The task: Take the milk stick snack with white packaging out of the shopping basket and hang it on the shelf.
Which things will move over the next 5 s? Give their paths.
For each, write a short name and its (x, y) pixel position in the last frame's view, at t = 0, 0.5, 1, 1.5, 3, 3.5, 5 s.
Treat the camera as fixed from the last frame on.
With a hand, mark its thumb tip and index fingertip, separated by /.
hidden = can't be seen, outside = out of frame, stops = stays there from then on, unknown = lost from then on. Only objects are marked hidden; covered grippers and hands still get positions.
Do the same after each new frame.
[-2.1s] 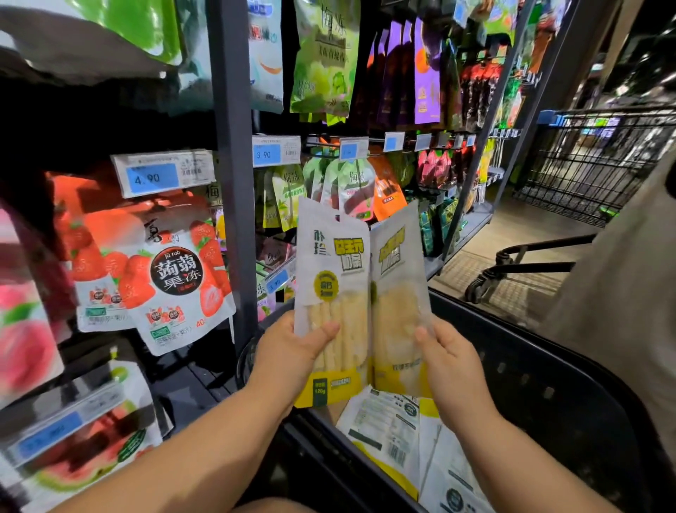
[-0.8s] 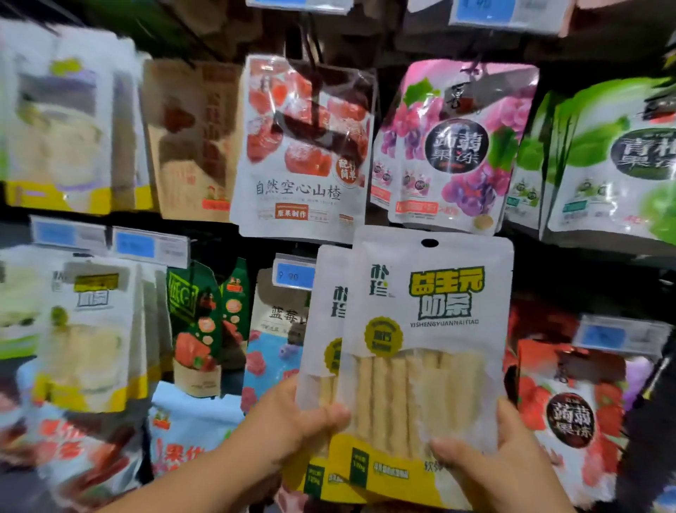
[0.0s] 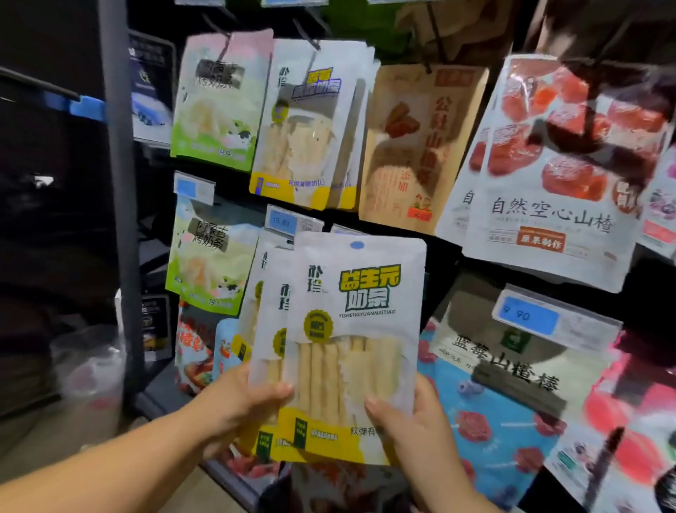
white and yellow milk stick packet: (356, 347) (266, 338) (262, 316) (267, 319) (276, 298) (276, 298) hidden
white and yellow milk stick packet: (271, 349) (174, 327) (157, 313) (150, 312) (176, 315) (223, 321) (268, 310)
left hand: (304, 394)/(302, 374) (194, 360)/(196, 352) (156, 339)/(152, 335) (151, 335)/(145, 332) (160, 338)/(170, 330) (208, 342)/(212, 341) (261, 316)/(243, 289)
right hand: (363, 402)/(375, 373) (268, 386)/(286, 354) (265, 362)/(274, 339) (266, 359)/(285, 338) (228, 348)/(245, 329) (240, 368)/(249, 349) (273, 348)/(328, 315)

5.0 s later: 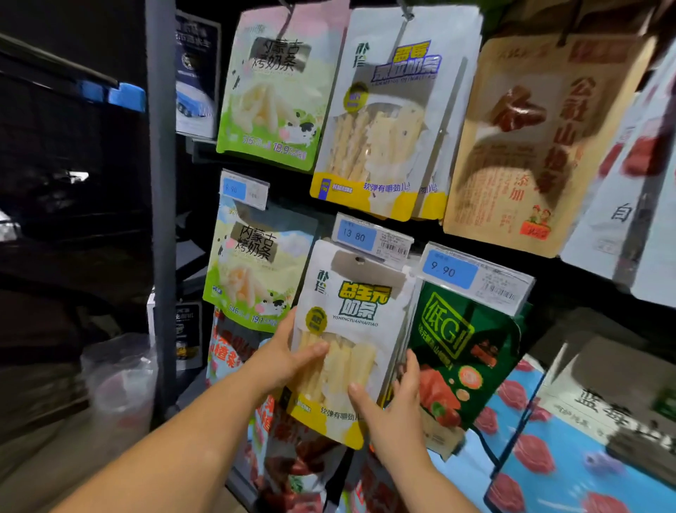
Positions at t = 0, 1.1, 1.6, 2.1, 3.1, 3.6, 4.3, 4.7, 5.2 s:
white and yellow milk stick packet: (346, 341) (361, 320) (352, 321) (381, 344) hidden hidden hidden hidden hidden
left hand: (328, 340)/(302, 304) (349, 321)/(315, 285) (343, 328)/(311, 298) outside unknown
right hand: (346, 383)/(407, 344) (372, 357)/(399, 350) (381, 366)/(401, 346) outside unknown

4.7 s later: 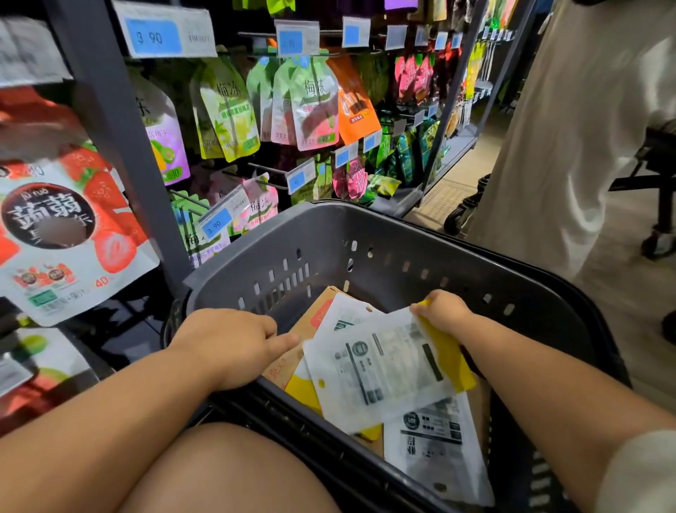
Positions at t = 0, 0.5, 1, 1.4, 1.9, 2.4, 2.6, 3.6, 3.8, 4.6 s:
white and yellow milk stick packet: (386, 365) (344, 335) (342, 327) (344, 298) (292, 264) (292, 268) (297, 268) (303, 273) (299, 270) (298, 267)
white and yellow milk stick packet: (435, 439) (435, 439) (435, 439) (435, 439) (435, 439) (429, 402) (430, 406) (391, 373) (377, 360) (372, 359)
left hand: (300, 329)/(263, 348) (302, 326)/(260, 347) (301, 328)/(263, 347) (299, 328)/(261, 348) (305, 305)/(293, 313) (294, 297)/(257, 321) (297, 303)/(258, 325) (292, 309)/(271, 307) (301, 308)/(255, 325) (294, 301)/(260, 312)
right hand: (410, 303)/(427, 302) (376, 334)/(383, 311) (346, 363)/(360, 359) (374, 288)/(377, 296) (361, 263)/(366, 266) (398, 342)/(421, 341) (416, 367)/(452, 338) (393, 341)/(427, 324) (386, 329)/(404, 316) (384, 335)/(383, 316)

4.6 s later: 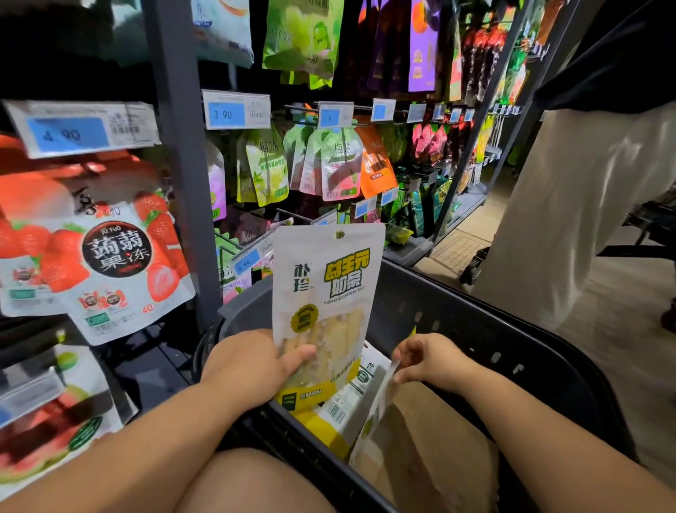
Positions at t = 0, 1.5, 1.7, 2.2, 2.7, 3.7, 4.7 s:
white and yellow milk stick packet: (325, 312) outside hidden hidden hidden hidden hidden
white and yellow milk stick packet: (380, 407) outside hidden hidden hidden hidden hidden
left hand: (314, 342)/(279, 350) outside unknown
right hand: (393, 384)/(394, 364) (41, 161)/(23, 170) outside unknown

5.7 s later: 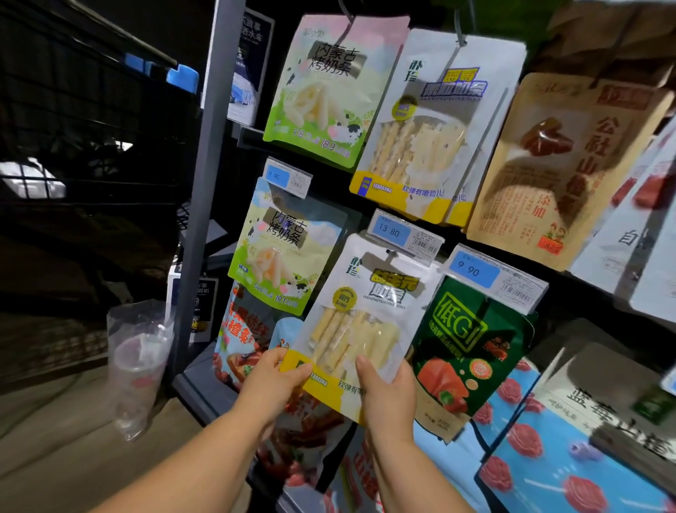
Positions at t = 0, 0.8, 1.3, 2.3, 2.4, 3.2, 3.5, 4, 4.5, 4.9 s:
white and yellow milk stick packet: (362, 326) (351, 313) stops
left hand: (311, 365)/(301, 359) (362, 388)/(340, 374) outside unknown
right hand: (359, 354)/(375, 343) (440, 412)/(430, 431) outside unknown

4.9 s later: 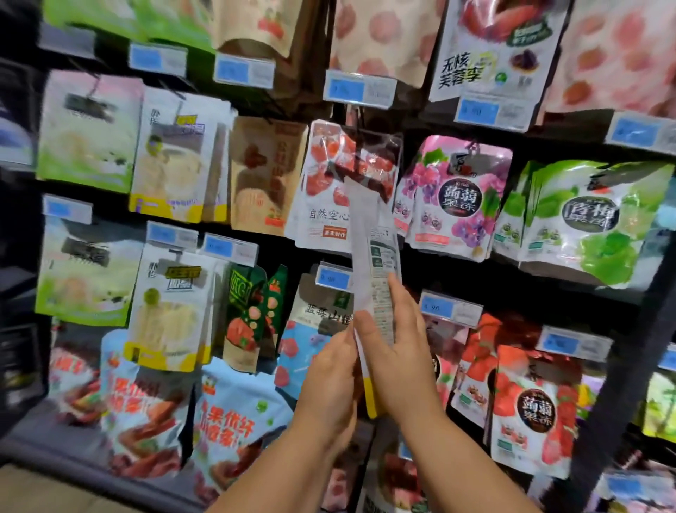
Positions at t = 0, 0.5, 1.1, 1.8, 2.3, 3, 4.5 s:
white and yellow milk stick packet: (375, 291) (287, 245) (142, 282) (135, 307) (144, 301) (156, 296) (164, 295)
left hand: (361, 325)/(385, 315) (297, 288)/(286, 259) (158, 329)/(123, 299) (145, 345)/(119, 317) (155, 336)/(128, 303) (161, 318)/(129, 288) (264, 330)/(253, 331)
right hand: (360, 313)/(386, 268) (286, 252)/(291, 234) (171, 294)/(163, 302) (171, 325)/(162, 316) (181, 312)/(172, 309) (172, 323)/(213, 300) (278, 350)/(278, 338)

